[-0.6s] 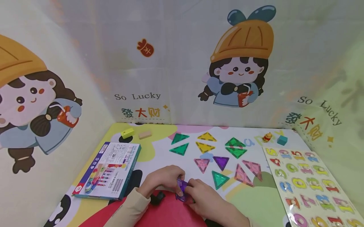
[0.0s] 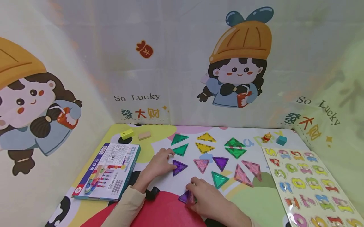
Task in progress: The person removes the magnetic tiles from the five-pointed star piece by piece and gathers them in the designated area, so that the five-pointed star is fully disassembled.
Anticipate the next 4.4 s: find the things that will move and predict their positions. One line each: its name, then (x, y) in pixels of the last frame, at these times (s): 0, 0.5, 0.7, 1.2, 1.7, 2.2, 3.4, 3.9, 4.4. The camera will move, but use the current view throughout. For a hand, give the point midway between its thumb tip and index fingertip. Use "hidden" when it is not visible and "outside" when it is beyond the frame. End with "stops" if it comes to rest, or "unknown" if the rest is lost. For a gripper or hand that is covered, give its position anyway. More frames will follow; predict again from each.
pink triangular magnetic tile: (191, 198) (189, 194) (190, 188) (193, 178) (193, 176) (192, 177) (161, 156) (157, 159) (158, 158)
purple triangular magnetic tile: (184, 198) (190, 195) (192, 194) (195, 185) (195, 184) (191, 186) (189, 189) (186, 192) (186, 193)
green triangular magnetic tile: hidden hidden hidden hidden hidden (197, 187) (194, 195) (193, 197) (193, 198)
left hand: (176, 164) (181, 192) (183, 194) (187, 188) (189, 181) (189, 180) (158, 159) (151, 158) (160, 160)
right hand: (186, 203) (191, 198) (193, 191) (196, 181) (195, 182) (193, 180) (190, 189) (190, 191) (188, 195)

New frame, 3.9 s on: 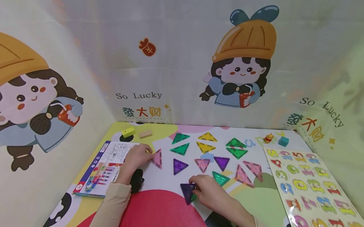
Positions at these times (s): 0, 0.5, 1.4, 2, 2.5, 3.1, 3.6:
purple triangular magnetic tile: (187, 192) (187, 193) (187, 187) (190, 188) (186, 183) stops
green triangular magnetic tile: (193, 197) (193, 198) (194, 192) (197, 188) (203, 191) (205, 177) (194, 175)
left hand: (152, 156) (161, 159) (184, 176) (192, 187) (187, 182) (197, 177) (188, 177)
right hand: (190, 190) (189, 194) (193, 189) (196, 184) (206, 186) (212, 175) (207, 173)

